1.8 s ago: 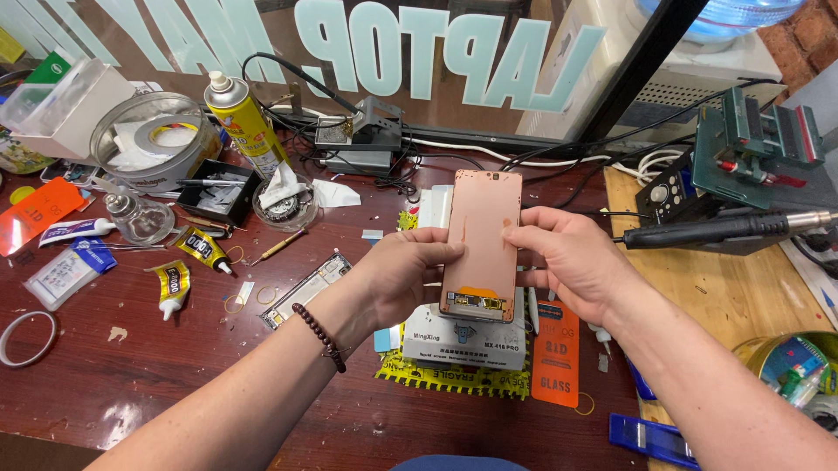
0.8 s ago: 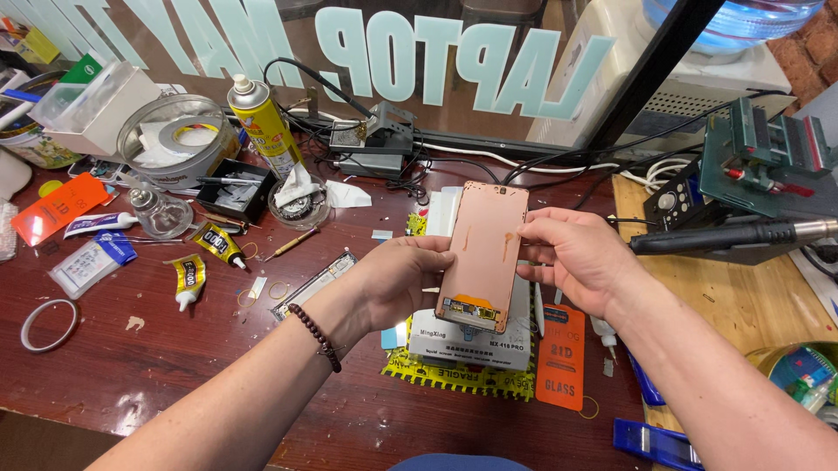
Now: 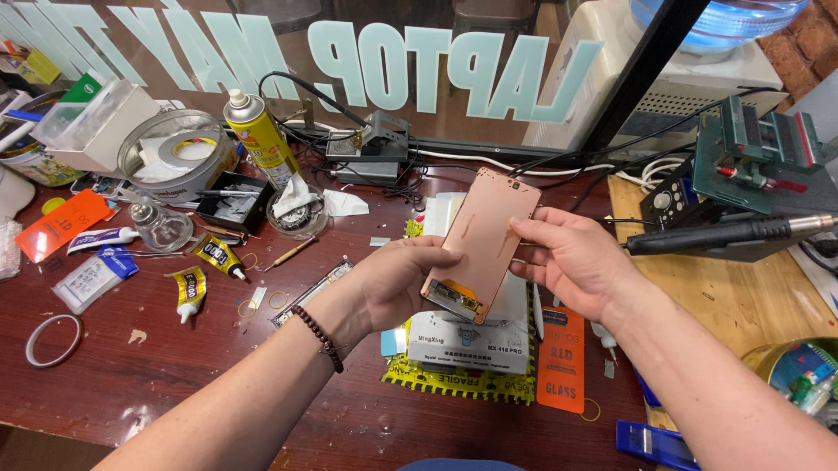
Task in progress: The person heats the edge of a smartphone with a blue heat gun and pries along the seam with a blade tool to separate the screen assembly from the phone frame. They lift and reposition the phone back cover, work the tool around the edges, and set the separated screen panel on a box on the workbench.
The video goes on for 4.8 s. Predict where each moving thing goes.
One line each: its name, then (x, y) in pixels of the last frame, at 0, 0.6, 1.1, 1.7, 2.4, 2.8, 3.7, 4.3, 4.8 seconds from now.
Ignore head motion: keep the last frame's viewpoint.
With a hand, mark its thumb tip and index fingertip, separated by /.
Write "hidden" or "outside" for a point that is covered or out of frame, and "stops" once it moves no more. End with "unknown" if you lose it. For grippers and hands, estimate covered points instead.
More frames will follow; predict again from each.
copper-backed phone screen panel: (482, 245) (465, 236) (460, 242) (421, 250) (425, 241) (427, 240) (425, 239) (425, 240) (425, 247)
blue-handled rotary tool with metal rod: (648, 391) (644, 361) (642, 342) (570, 327) (563, 331) (566, 331) (569, 332) (567, 332) (576, 326)
left hand: (456, 252)/(469, 250) (459, 238)/(479, 222) (454, 244)/(474, 224) (417, 253)/(442, 233) (414, 243)/(444, 217) (414, 241)/(446, 217) (415, 240)/(446, 219) (413, 241)/(445, 219) (414, 246)/(446, 227)
right hand: (521, 218)/(514, 220) (621, 334)/(645, 311) (617, 328)/(633, 313) (518, 318)/(503, 258) (515, 319)/(485, 255) (515, 315)/(484, 256) (518, 316)/(484, 265) (517, 316)/(482, 265) (525, 307)/(494, 260)

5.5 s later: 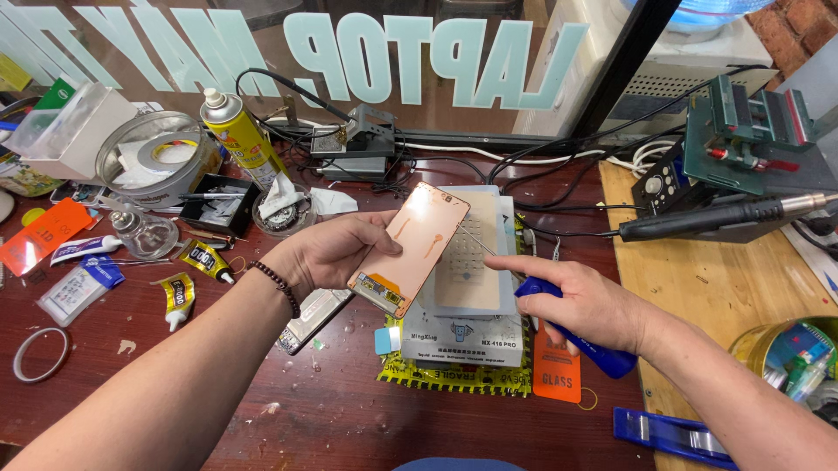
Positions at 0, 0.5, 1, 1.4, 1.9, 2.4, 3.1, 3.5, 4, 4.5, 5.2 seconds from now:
copper-backed phone screen panel: (410, 249) (427, 259) (437, 263) (440, 261) (438, 265) (436, 267) (438, 273) (446, 268) (454, 260) (461, 257) (461, 258)
blue-handled rotary tool with metal rod: (572, 322) (551, 312) (540, 320) (540, 318) (543, 319) (540, 312) (549, 306) (559, 319) (546, 304) stops
left hand: (396, 250)/(430, 228) (418, 251)/(445, 240) (428, 238)/(453, 244) (429, 237)/(457, 243) (427, 242)/(458, 240) (426, 244)/(456, 244) (437, 255)/(454, 254) (447, 260)/(434, 226) (470, 277)/(457, 245) stops
right hand: (518, 306)/(483, 258) (503, 301)/(473, 232) (487, 304)/(452, 245) (488, 301)/(456, 243) (493, 301)/(459, 245) (491, 295)/(458, 240) (506, 287)/(478, 229) (517, 300)/(493, 244) (506, 286)/(483, 242) stops

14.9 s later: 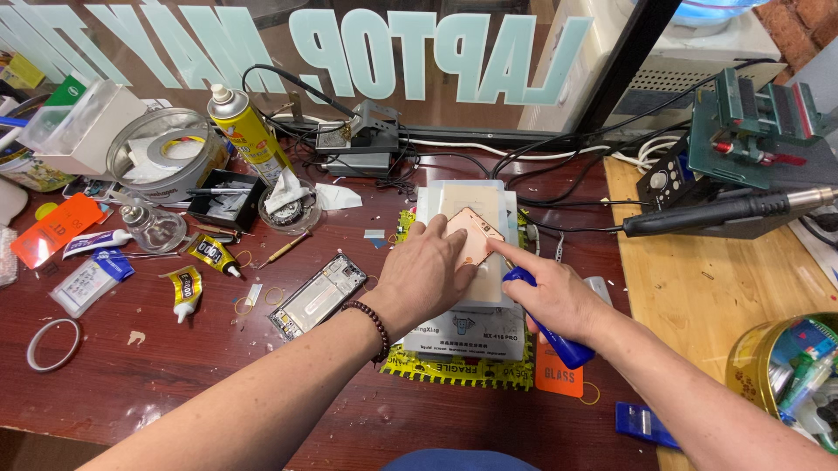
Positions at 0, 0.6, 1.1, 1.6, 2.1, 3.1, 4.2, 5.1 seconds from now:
blue-handled rotary tool with metal rod: (545, 314) (546, 315) (541, 320) (552, 322) (589, 345) stops
left hand: (470, 271)/(456, 244) (470, 272)/(456, 244) (470, 273)/(455, 249) (477, 264)/(455, 251) (484, 260)/(460, 243) (481, 265)/(455, 244) (481, 266)/(474, 242) (480, 265)/(471, 245)
right hand: (506, 287)/(488, 241) (508, 288)/(490, 241) (510, 288)/(492, 241) (516, 292)/(497, 241) (543, 319)/(521, 257) (544, 327)/(515, 267) stops

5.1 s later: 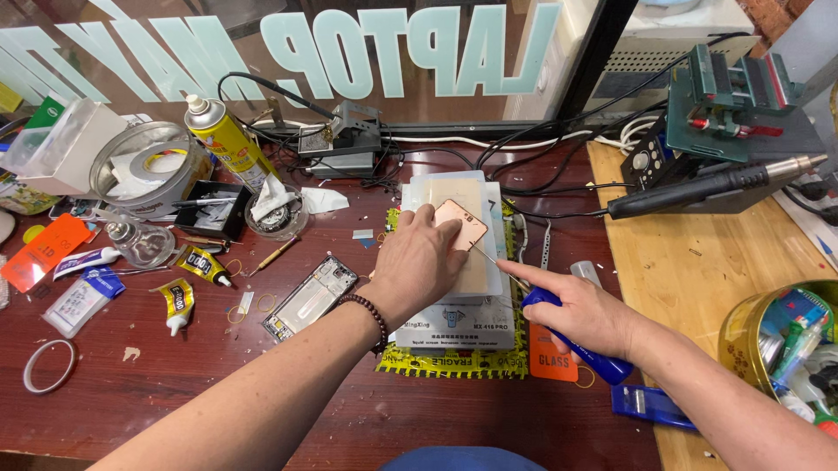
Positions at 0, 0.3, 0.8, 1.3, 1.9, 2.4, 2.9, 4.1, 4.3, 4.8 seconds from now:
copper-backed phone screen panel: (457, 233) (459, 232) (461, 232) (460, 232) (461, 231) (460, 231) (461, 231) (461, 232) (460, 233) (437, 235)
blue-handled rotary tool with metal rod: (572, 332) (575, 332) (572, 334) (572, 333) (577, 336) (572, 325) (566, 318) (564, 324) (576, 323) (549, 318)
left hand: (463, 257)/(453, 237) (462, 257)/(454, 237) (463, 257)/(454, 236) (464, 256)/(455, 234) (465, 256)/(455, 234) (464, 258)/(455, 236) (463, 256)/(456, 235) (463, 257)/(454, 235) (464, 256)/(451, 239) (443, 260)/(432, 232)
right hand: (527, 313)/(496, 257) (526, 313)/(497, 256) (526, 314)/(498, 257) (525, 312)/(497, 254) (531, 320)/(499, 264) (523, 306)/(493, 249) (521, 296)/(497, 243) (526, 292)/(513, 246) (538, 292)/(522, 242) (507, 297)/(483, 244)

